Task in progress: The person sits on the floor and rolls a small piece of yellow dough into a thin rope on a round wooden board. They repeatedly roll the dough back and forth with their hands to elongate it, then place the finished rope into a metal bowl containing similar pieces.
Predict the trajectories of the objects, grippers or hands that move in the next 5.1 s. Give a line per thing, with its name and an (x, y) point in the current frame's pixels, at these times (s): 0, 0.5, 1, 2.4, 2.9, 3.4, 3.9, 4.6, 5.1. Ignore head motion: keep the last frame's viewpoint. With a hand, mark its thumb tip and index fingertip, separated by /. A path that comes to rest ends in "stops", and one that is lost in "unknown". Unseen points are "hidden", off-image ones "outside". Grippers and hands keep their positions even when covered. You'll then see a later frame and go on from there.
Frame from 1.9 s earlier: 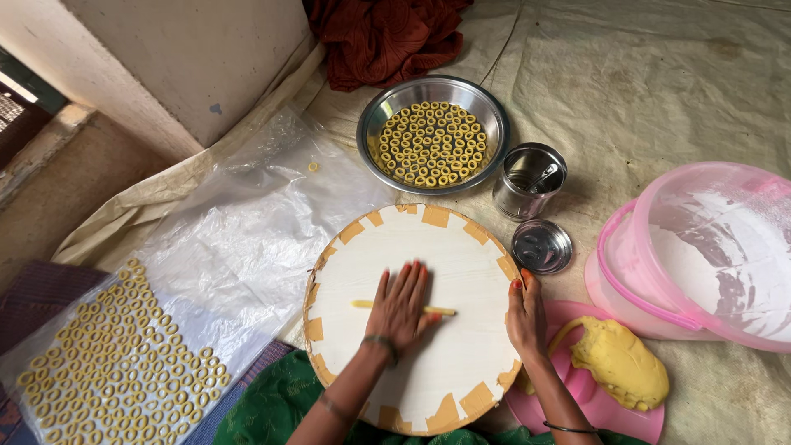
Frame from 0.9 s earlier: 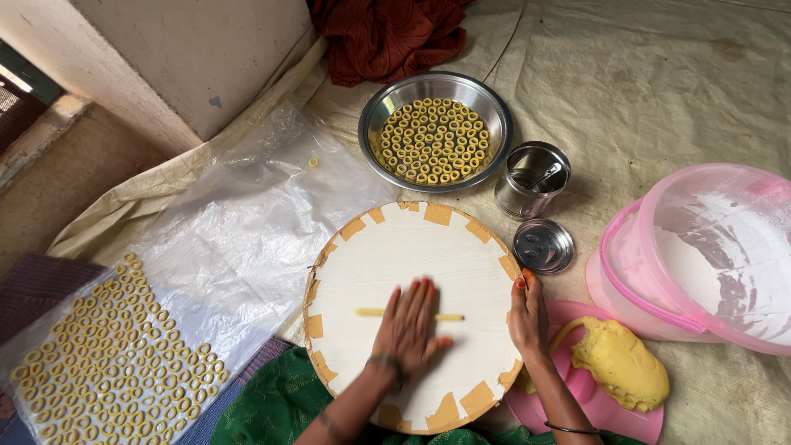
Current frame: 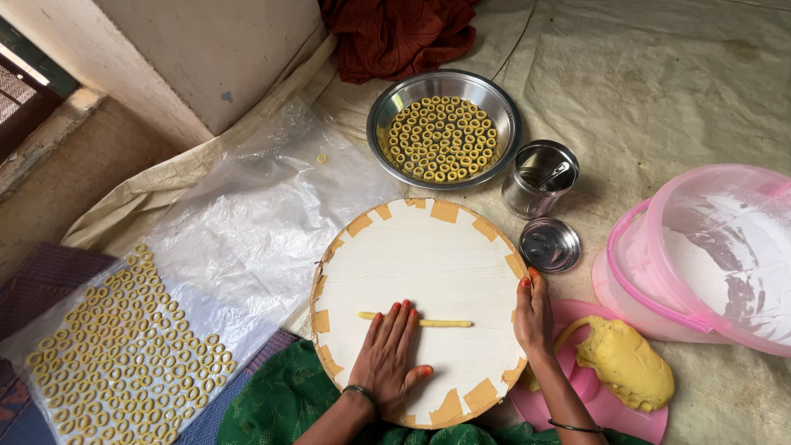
yellow dough rope: (415, 321) (420, 260) (419, 318) (415, 298) (420, 271) (419, 318) (415, 254) (418, 309) (422, 271)
left hand: (435, 363)/(412, 306) (438, 231)/(409, 196) (441, 353)/(415, 296) (420, 305)/(403, 263) (420, 255)/(397, 216) (420, 344)/(403, 291) (413, 220)/(386, 186) (457, 324)/(435, 275) (459, 243)/(436, 204)

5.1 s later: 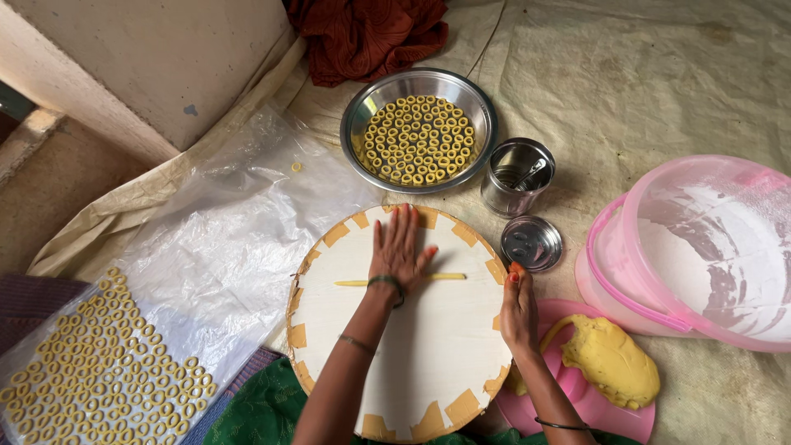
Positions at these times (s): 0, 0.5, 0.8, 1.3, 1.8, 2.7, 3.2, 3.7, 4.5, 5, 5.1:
yellow dough rope: (402, 279) (400, 332) (400, 290) (403, 312) (405, 306) (408, 336) (414, 280) (411, 341) (415, 292) (416, 327) (415, 310)
left hand: (437, 248)/(412, 209) (470, 372)/(439, 310) (464, 267)/(432, 227) (473, 337)/(457, 284) (483, 310)/(454, 261) (493, 390)/(472, 330) (495, 252)/(469, 211) (500, 403)/(488, 341) (505, 289)/(488, 243) (504, 364)/(489, 308) (505, 322)/(487, 272)

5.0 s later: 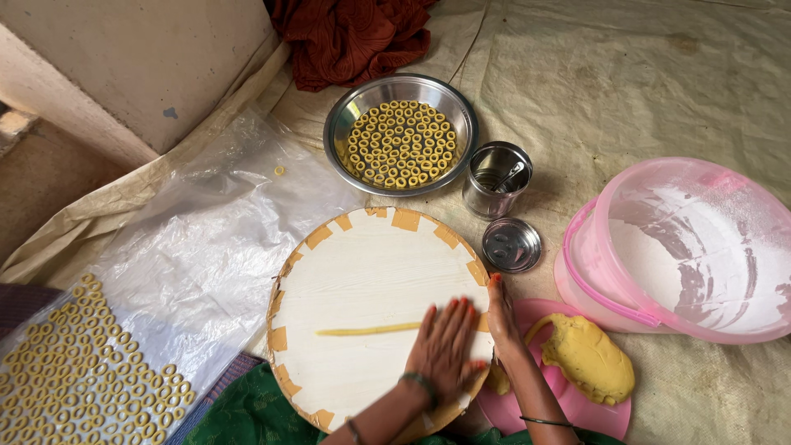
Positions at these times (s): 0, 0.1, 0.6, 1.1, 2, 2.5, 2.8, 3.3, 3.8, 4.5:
yellow dough rope: (398, 328) (397, 311) (395, 291) (393, 312) (392, 331) (396, 282) (396, 312) (396, 315) (397, 292) (399, 303)
left hand: (484, 362)/(470, 307) (485, 321)/(468, 273) (459, 289)/(434, 244) (458, 337)/(442, 286) (459, 383)/(435, 320) (437, 248)/(412, 209) (426, 330)/(406, 283) (431, 331)/(409, 281) (430, 282)/(404, 238) (401, 286)/(374, 246)
right hand: (497, 278)/(491, 274) (497, 277)/(490, 271) (497, 279)/(494, 275) (497, 279)/(495, 276) (496, 278)/(495, 274) (496, 276)/(495, 273) (496, 276)/(496, 272) (497, 277)/(496, 274) (496, 275)/(493, 270) (482, 279)/(493, 255)

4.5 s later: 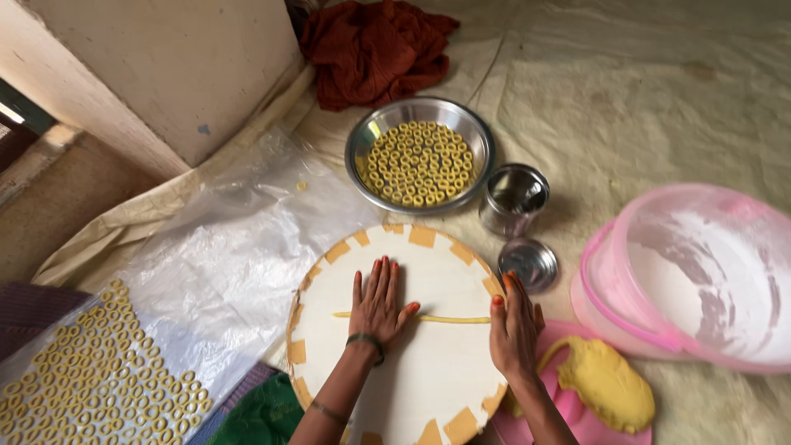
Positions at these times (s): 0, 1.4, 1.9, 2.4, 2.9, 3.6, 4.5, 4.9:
yellow dough rope: (415, 318) (410, 290) (413, 345) (413, 302) (408, 324) (407, 291) (406, 296) (409, 316)
left hand: (418, 301)/(392, 261) (395, 248)/(368, 215) (401, 366)/(383, 312) (393, 269)/(368, 232) (394, 316)/(376, 274) (434, 263)/(409, 227) (457, 280)/(426, 244) (464, 334)/(441, 286)

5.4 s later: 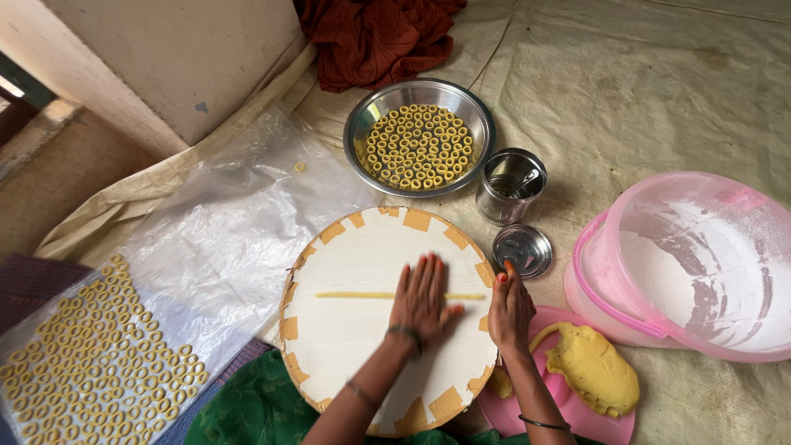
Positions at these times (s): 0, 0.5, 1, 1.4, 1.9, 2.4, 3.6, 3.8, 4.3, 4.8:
yellow dough rope: (400, 295) (400, 290) (402, 319) (400, 320) (398, 321) (402, 282) (394, 304) (392, 303) (380, 305) (354, 303)
left hand: (463, 304)/(439, 260) (466, 300)/(450, 254) (418, 337)/(394, 291) unknown
right hand: (504, 275)/(510, 261) (508, 273)/(512, 259) (507, 276)/(513, 262) (510, 273)/(515, 260) (502, 275)/(509, 260) (498, 274)/(506, 260) (407, 312)/(408, 294) (397, 317)/(396, 296) (396, 312)/(398, 304) (407, 295)/(409, 284)

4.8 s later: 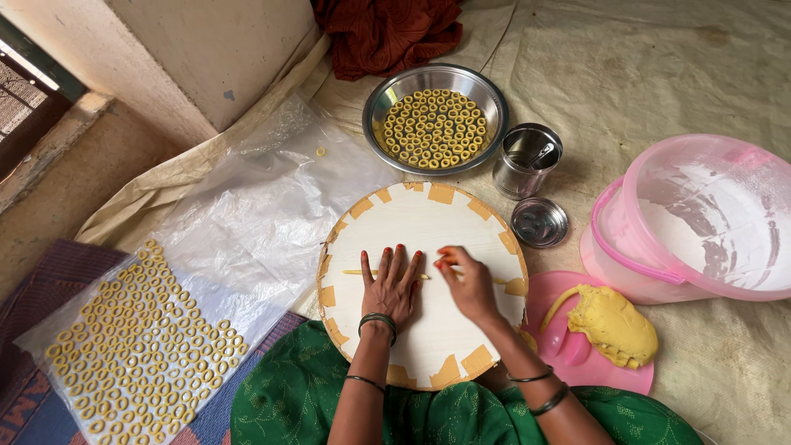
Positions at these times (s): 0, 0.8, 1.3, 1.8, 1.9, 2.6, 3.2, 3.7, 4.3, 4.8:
yellow dough rope: (387, 273) (383, 276) (384, 276) (386, 271) (384, 270) (394, 256) (395, 268) (402, 264) (409, 264) (415, 273)
short yellow dough strip: (476, 277) (578, 279) (574, 283) stops
left hand: (418, 282)/(419, 251) (414, 283)/(408, 250) (413, 283)/(407, 248) (432, 284)/(412, 243) (444, 296)/(427, 253) (457, 250)/(428, 214) (457, 279)/(439, 240) (470, 266)/(444, 225) (478, 270)/(462, 230) (491, 290)/(467, 247)
right hand: (438, 262)/(439, 252) (569, 280)/(568, 269) (585, 276)/(582, 270) (518, 271)/(517, 262) (513, 273)/(509, 262) (511, 262)/(508, 255) (499, 266)/(496, 259) (500, 262)/(497, 256) (498, 264)/(496, 258) (505, 260)/(502, 252)

